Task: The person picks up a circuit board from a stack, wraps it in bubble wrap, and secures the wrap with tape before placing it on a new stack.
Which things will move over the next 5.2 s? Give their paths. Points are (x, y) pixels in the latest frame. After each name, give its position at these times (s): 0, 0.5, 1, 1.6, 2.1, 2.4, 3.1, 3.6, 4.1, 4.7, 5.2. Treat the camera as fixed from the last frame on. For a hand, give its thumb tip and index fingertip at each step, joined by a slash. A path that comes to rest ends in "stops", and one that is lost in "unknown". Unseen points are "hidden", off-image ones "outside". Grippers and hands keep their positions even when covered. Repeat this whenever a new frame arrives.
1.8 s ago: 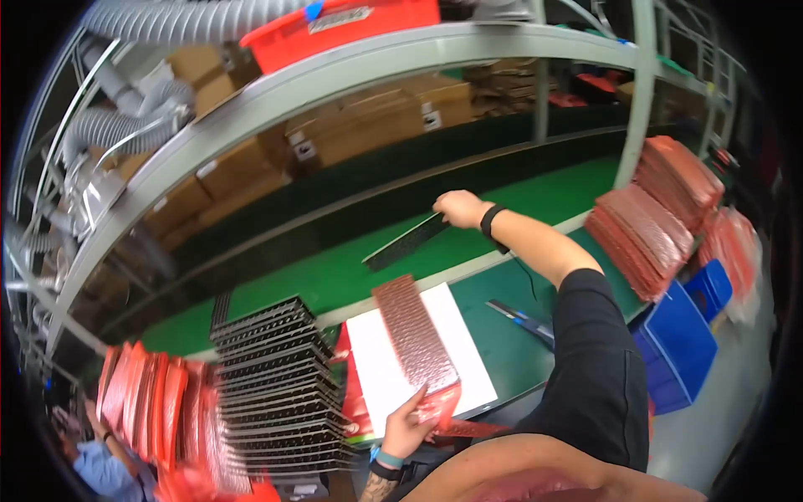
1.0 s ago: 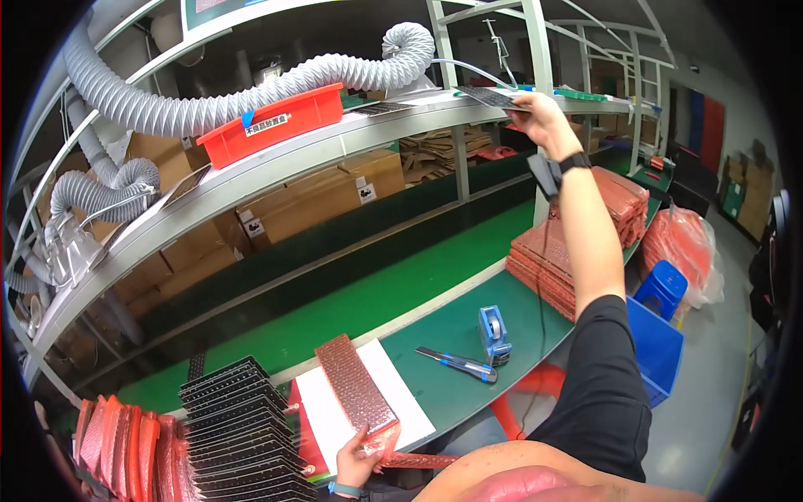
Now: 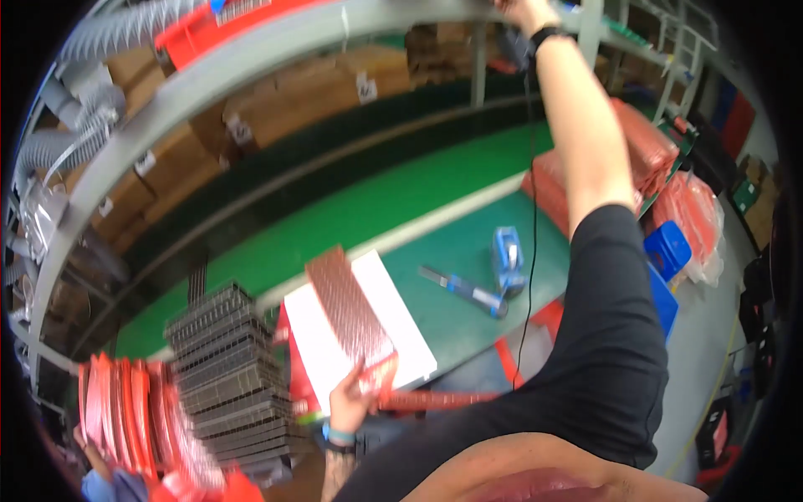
bubble-wrapped circuit board bundle: (349, 309) (349, 314) (353, 327) (357, 335) (357, 335) (355, 333) (352, 333) (349, 327) (352, 316) (356, 320) (357, 329)
blue and black utility knife: (464, 290) (464, 290) (474, 289) (457, 405) (456, 380) (438, 348) (480, 325) (435, 281) hidden hidden (461, 311)
long pink bubble wrap strip: (433, 400) (430, 400) (429, 405) (426, 419) (424, 420) (421, 422) (426, 418) (437, 437) stops
left hand: (374, 392)/(360, 359) (376, 388)/(364, 368) (381, 397)/(374, 394) (408, 399)/(420, 391) (391, 410)/(383, 408) (381, 381)/(366, 370) (387, 391)/(365, 368) (398, 393)/(385, 370) (406, 388)/(391, 364) (399, 392)/(389, 372) (396, 387)/(389, 377)
right hand: outside (437, 271)/(445, 257) (461, 301)/(470, 288) (429, 395)/(427, 390) (435, 383)/(443, 377) (413, 361)/(406, 354) (458, 330)/(453, 325) (435, 274)/(430, 260) (333, 297)/(321, 252) (337, 307)/(323, 261) (350, 290)/(365, 271)

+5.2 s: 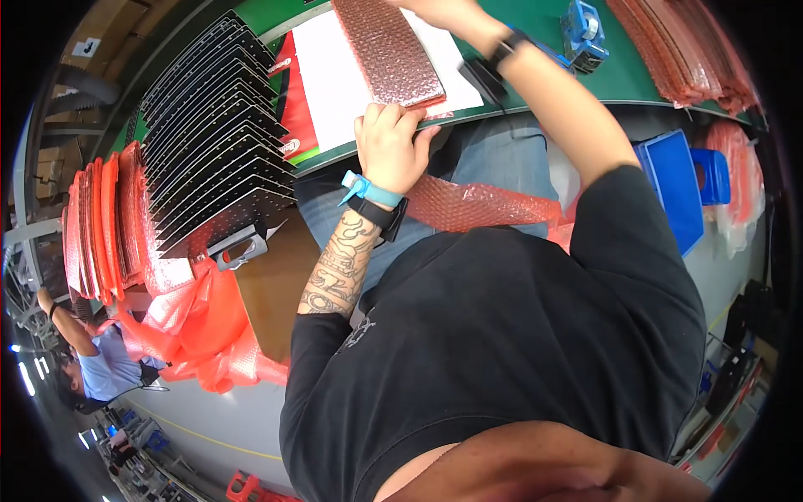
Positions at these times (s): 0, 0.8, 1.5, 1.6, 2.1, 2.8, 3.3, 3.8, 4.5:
bubble-wrapped circuit board bundle: (388, 50) (394, 40) (400, 45) (402, 46) (407, 51) (412, 43) (409, 41) (417, 37) (406, 35)
left hand: (425, 130)/(420, 112) (410, 99)/(389, 74) (412, 111)/(411, 75) (414, 112)/(414, 80) (429, 137)/(425, 121) (442, 112)/(430, 112) (445, 110)/(439, 109) (444, 107)/(438, 106) (450, 107)/(442, 104)
right hand: outside (440, 106)/(447, 116) (442, 118)/(449, 127) (443, 118)/(449, 127) (450, 108)/(455, 121) (596, 59)/(590, 54) (459, 115)/(456, 80) (619, 43)/(611, 39) (610, 42)/(603, 43)

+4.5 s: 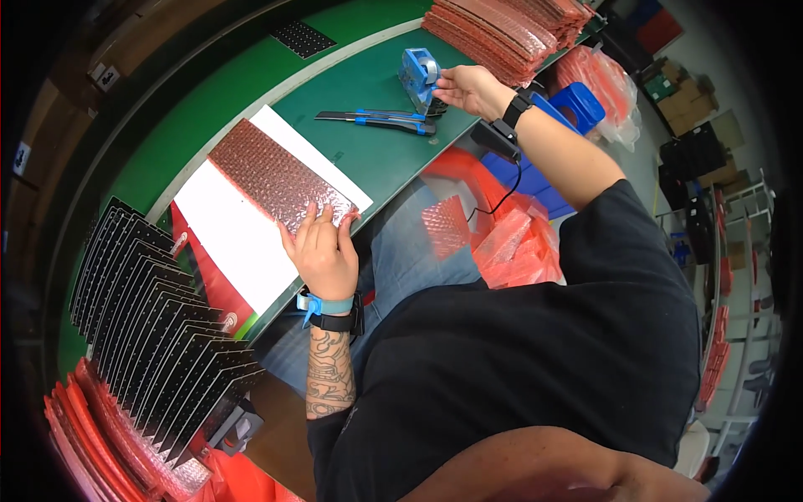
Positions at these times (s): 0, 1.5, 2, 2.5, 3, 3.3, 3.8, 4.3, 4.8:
bubble-wrapped circuit board bundle: (279, 173) (289, 172) (284, 170) (283, 186) (288, 188) (276, 185) (271, 181) (279, 177) (284, 168)
left hand: (345, 221)/(337, 222) (345, 213)/(337, 225) (342, 208)/(327, 221) (339, 213)/(327, 221) (331, 226)/(323, 229) (326, 222)/(320, 224) (326, 223)/(322, 224) (307, 217)/(284, 216) (286, 176)/(284, 174)
right hand: (445, 72)/(439, 78) (452, 108)/(446, 118) (439, 131)/(441, 131) (346, 200)/(329, 167) (348, 177)/(344, 165) (344, 216)/(343, 209) (340, 207)/(328, 192) (310, 147)/(325, 138) (315, 171)/(322, 167)

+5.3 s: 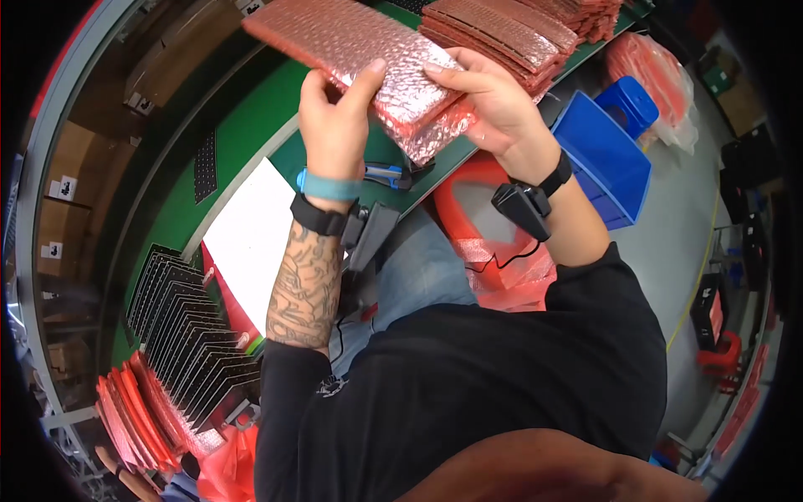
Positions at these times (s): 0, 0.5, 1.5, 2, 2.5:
bubble-wrapped circuit board bundle: (358, 56) (386, 65) (410, 34) (436, 17) (520, 15)
black circuit board: (206, 166) (206, 166) (206, 166) (206, 166) (248, 128)
left hand: (370, 79)/(349, 69) (367, 62)/(366, 53) (428, 50)/(413, 38) (453, 22)/(443, 20) (242, 102)/(225, 113)
right hand: (426, 72)/(419, 62) (474, 86)/(451, 63) (471, 63)/(477, 43) (493, 41)/(485, 36) (567, 32)/(561, 30)

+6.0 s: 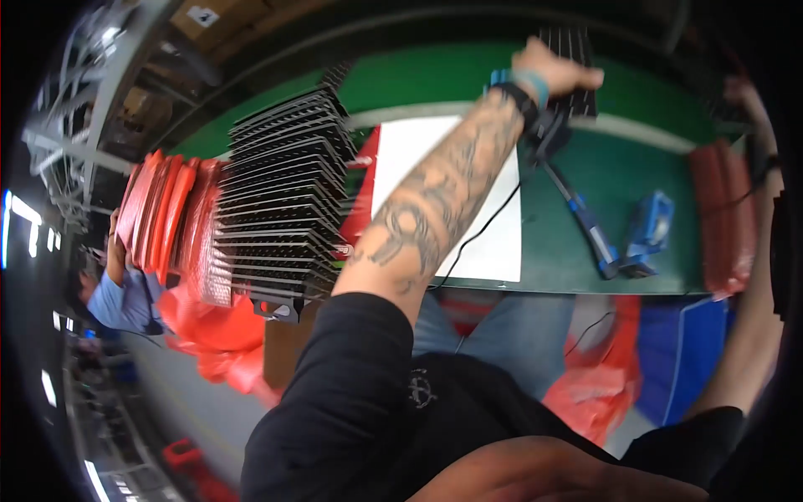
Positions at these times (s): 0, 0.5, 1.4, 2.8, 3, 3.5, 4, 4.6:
long pink bubble wrap strip: (590, 395) (590, 395) (590, 395) (590, 395) (590, 395) (590, 395) (541, 293) (547, 298)
black circuit board: (567, 73) (437, 252) (523, 264) (588, 247) stops
black circuit board: hidden (761, 319) (676, 229) (681, 251) stops
left hand: (591, 80)/(538, 51) (417, 264)/(417, 202) (522, 287)/(492, 238) (508, 124)/(483, 96) (462, 100)/(449, 83) (412, 106)/(398, 89) (389, 127)/(378, 118) (393, 137)/(384, 128)

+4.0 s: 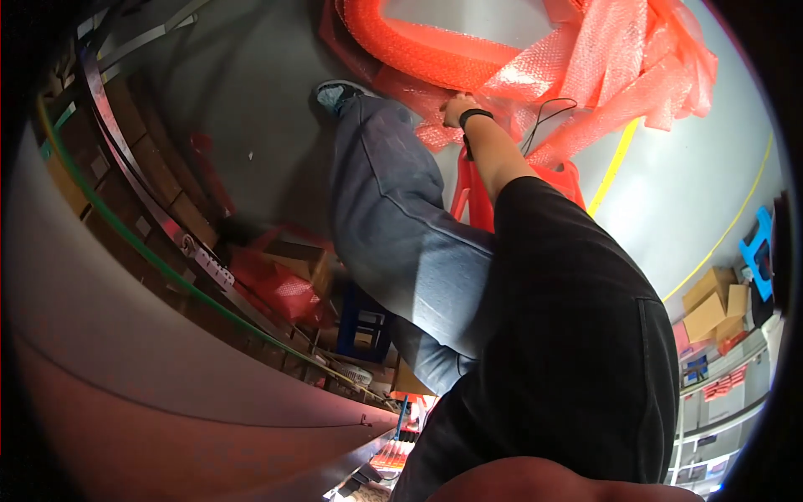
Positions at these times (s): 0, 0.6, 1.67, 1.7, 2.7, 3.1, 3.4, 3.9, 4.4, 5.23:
long pink bubble wrap strip: (439, 125) (445, 130) outside outside outside outside (469, 441) (317, 384) (410, 381) (409, 463)
left hand: (298, 441)/(294, 438) (303, 442)/(299, 438) outside outside outside (302, 460)/(305, 458) (477, 457)/(490, 427) outside (444, 458)/(449, 420) outside

